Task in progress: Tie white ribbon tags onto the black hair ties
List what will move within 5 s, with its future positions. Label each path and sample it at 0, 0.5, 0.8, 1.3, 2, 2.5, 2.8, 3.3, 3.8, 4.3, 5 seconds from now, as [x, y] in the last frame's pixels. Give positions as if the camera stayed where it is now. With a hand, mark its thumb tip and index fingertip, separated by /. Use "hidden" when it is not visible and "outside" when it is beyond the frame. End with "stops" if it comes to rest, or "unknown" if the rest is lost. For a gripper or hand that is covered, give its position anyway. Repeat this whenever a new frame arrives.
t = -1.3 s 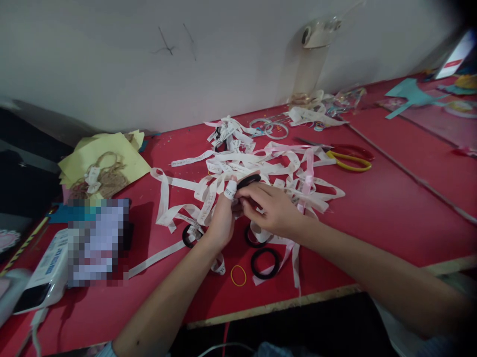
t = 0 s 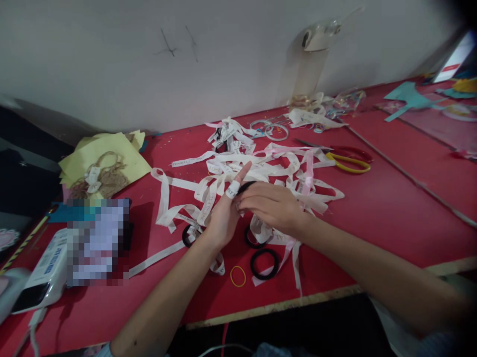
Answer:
left hand: [238, 180]/[248, 164] [237, 177]/[250, 163] [242, 179]/[251, 164] [244, 179]/[255, 166] [241, 178]/[261, 174] [240, 177]/[258, 177] [241, 179]/[252, 177] [241, 179]/[255, 176] [245, 183]/[251, 187] [239, 182]/[248, 180] [242, 183]/[247, 182]
right hand: [246, 206]/[237, 210] [251, 205]/[242, 212] [251, 194]/[246, 201] [251, 197]/[243, 201] [248, 200]/[250, 207] [250, 201]/[242, 206] [247, 200]/[240, 205] [245, 198]/[241, 197] [247, 199]/[245, 201] [248, 194]/[240, 191] [243, 199]/[240, 201]

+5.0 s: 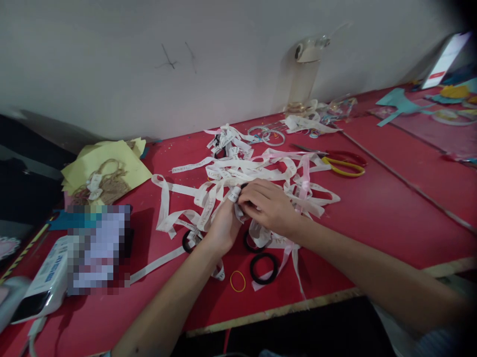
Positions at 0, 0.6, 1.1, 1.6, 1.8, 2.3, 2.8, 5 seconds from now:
black hair tie: [243, 190] [245, 201] [247, 199] [246, 194] [248, 200] [245, 200] stops
left hand: [240, 189]/[245, 187] [241, 191]/[245, 193] [243, 190]/[250, 196] [246, 188]/[248, 203] [246, 188]/[250, 202] [242, 187]/[246, 202] stops
right hand: [242, 204]/[239, 206] [245, 201]/[239, 200] [247, 198]/[242, 195] [251, 196]/[249, 201] [250, 196]/[246, 194] [247, 194]/[245, 193] [242, 200]/[237, 199] [243, 200]/[239, 199]

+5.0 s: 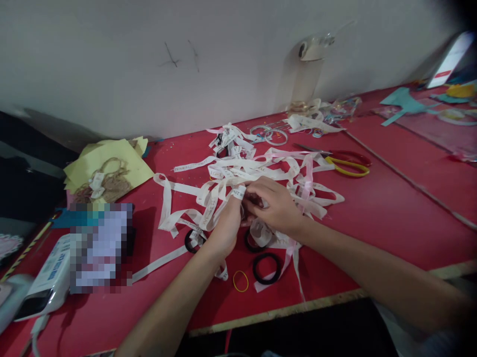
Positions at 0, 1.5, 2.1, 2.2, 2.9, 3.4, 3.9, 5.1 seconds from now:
left hand: [245, 187]/[248, 202] [245, 187]/[252, 203] [246, 189]/[252, 207] [246, 189]/[252, 208] [247, 188]/[251, 209] [248, 191]/[252, 211] [248, 191]/[256, 208] [249, 191]/[253, 207]
right hand: [246, 200]/[242, 198] [248, 200]/[246, 197] [250, 201]/[248, 199] [250, 202]/[248, 199] [253, 202]/[249, 199] [254, 203]/[251, 199] stops

